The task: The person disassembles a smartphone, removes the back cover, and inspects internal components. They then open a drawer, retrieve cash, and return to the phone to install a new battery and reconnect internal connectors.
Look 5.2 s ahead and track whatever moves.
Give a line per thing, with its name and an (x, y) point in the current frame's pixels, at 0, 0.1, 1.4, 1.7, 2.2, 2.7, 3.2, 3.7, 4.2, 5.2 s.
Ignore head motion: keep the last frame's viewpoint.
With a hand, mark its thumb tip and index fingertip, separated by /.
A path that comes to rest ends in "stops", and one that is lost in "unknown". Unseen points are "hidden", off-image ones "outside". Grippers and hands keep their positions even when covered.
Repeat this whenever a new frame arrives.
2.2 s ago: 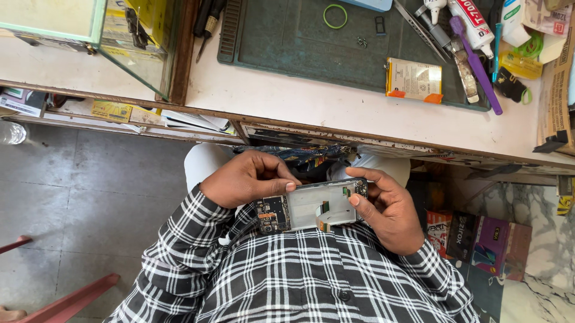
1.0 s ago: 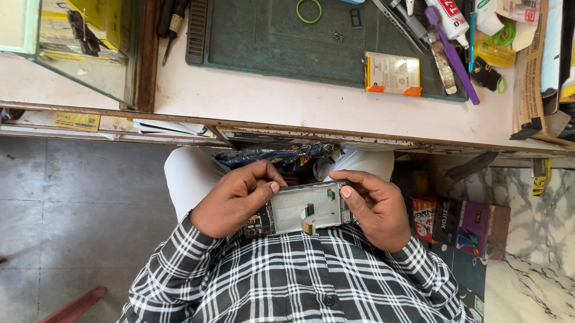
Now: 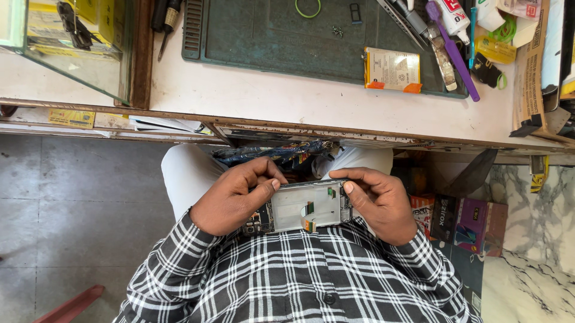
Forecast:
left hand: (277, 182)/(281, 187) (277, 182)/(280, 187) (277, 184)/(276, 190) (277, 184)/(277, 190) (275, 178)/(278, 189) (270, 186)/(288, 185) (286, 197)/(299, 183) (292, 195)/(303, 185) (294, 188)/(304, 186) (297, 185)/(301, 191)
right hand: (346, 187)/(333, 176) (345, 187)/(333, 177) (355, 185)/(337, 174) (350, 187)/(335, 174) (341, 184)/(330, 172) (344, 179)/(331, 179) (309, 192)/(301, 175) (307, 192)/(305, 180) (312, 195)/(306, 185) (351, 204)/(336, 187)

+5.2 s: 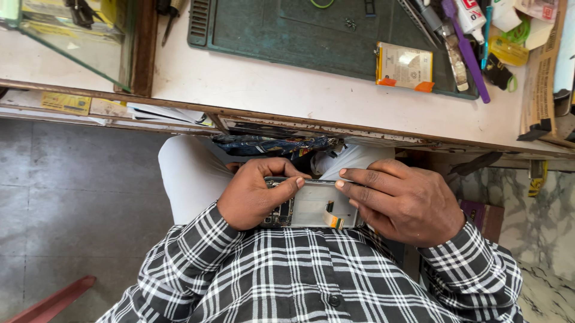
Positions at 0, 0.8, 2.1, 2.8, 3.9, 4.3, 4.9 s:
left hand: (301, 181)/(304, 187) (298, 182)/(300, 189) (297, 183)/(297, 192) (291, 187)/(291, 185) (335, 184)/(319, 190) (349, 179)/(322, 197) (349, 181)/(317, 199)
right hand: (356, 202)/(342, 184) (378, 202)/(356, 185) (382, 193)/(372, 185) (375, 197)/(361, 181) (369, 197)/(356, 180) (362, 208)/(355, 174) (367, 196)/(362, 184)

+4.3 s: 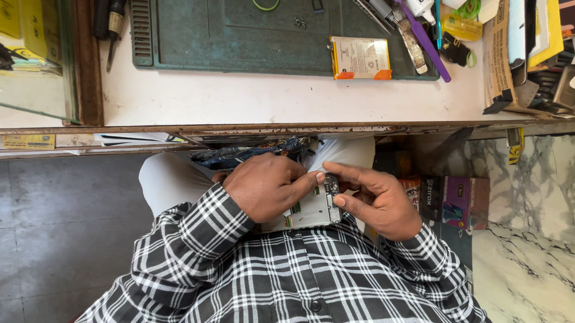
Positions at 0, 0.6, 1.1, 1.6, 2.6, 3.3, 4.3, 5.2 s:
opened smartphone chassis: (292, 210) (290, 209) (290, 208) (290, 209) (290, 210) (292, 214) (299, 216) (307, 218)
left hand: (320, 176)/(298, 196) (320, 178)/(293, 199) (317, 177)/(295, 197) (316, 175)/(296, 198) (317, 176)/(295, 201) (326, 180)/(286, 197) (329, 186)/(288, 196) (331, 191)/(286, 198)
right hand: (339, 202)/(329, 169) (342, 189)/(336, 178) (340, 186)/(336, 177) (333, 187)/(334, 175) (330, 184)/(336, 177) (335, 185)/(338, 177) (345, 186)/(342, 177) (343, 189)/(344, 177)

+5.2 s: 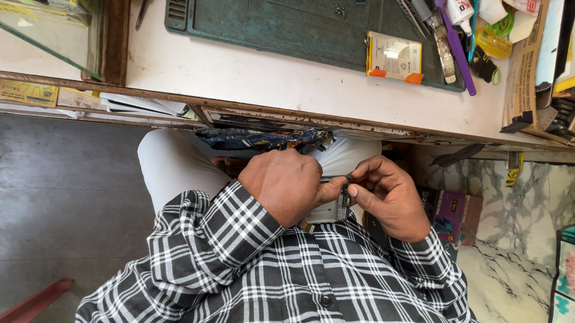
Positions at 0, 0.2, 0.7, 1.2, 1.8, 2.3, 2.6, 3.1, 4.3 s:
opened smartphone chassis: (314, 214) (315, 213) (315, 212) (311, 210) (321, 212) (334, 211) (336, 210) (302, 188) (340, 174)
left hand: (345, 188)/(297, 191) (345, 187)/(297, 189) (345, 185)/(299, 188) (341, 180)/(297, 189) (345, 186)/(299, 193) (350, 190)/(306, 204) (349, 189)/(306, 201) (335, 147)/(313, 171) (321, 128)/(325, 136)
right hand: (353, 189)/(355, 177) (352, 189)/(356, 177) (350, 189)/(355, 176) (353, 184)/(351, 171) (350, 190)/(343, 179) (350, 197)/(347, 190) (347, 194)/(348, 190) (350, 178)/(354, 145) (354, 132)/(346, 120)

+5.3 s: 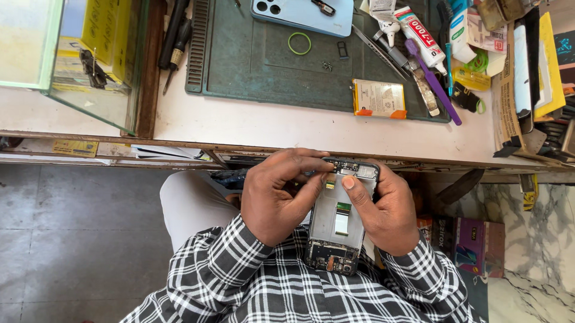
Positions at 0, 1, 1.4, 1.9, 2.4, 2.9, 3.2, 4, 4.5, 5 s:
metal tweezers: (377, 51) (377, 51) (377, 51) (377, 51) (377, 51) (377, 51) (377, 51) (428, 55) (422, 148) (413, 154)
left hand: (319, 178)/(327, 165) (326, 175)/(334, 160) (321, 168)/(329, 160) (324, 171)/(331, 161) (338, 178)/(348, 166) (334, 174)/(343, 172) (335, 173)/(342, 175) (332, 171)/(337, 173) (342, 173)/(345, 177) (343, 171)/(345, 177)
right hand: (347, 182)/(340, 175) (348, 186)/(343, 180) (342, 183)/(340, 180) (343, 184)/(342, 181) (354, 182)/(363, 164) (439, 106)/(442, 97) (422, 82)/(423, 71) (410, 69)/(412, 55) (377, 161)/(381, 149) (373, 163)/(374, 152)

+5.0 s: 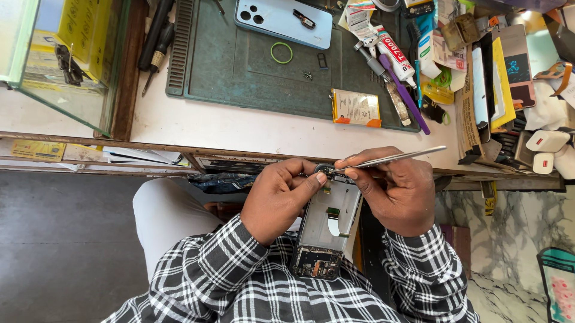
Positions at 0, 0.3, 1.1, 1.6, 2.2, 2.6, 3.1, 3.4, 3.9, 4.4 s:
metal tweezers: (390, 159) (392, 157) (392, 163) (405, 164) (393, 172) (386, 176) (386, 175) (384, 176) (380, 176) (379, 173)
left hand: (324, 178)/(325, 184) (325, 174)/(326, 184) (325, 175)/(325, 184) (325, 177)/(322, 186) (327, 187)/(325, 192) (328, 194)/(327, 194) (328, 192)/(326, 196) (328, 192)/(326, 196) (328, 192)/(327, 193) (324, 190)/(328, 189)
right hand: (352, 170)/(353, 159) (353, 169)/(354, 158) (352, 172)/(353, 161) (361, 173)/(365, 159) (359, 189)/(360, 176) (341, 197)/(346, 185) (340, 196)/(345, 185) stops

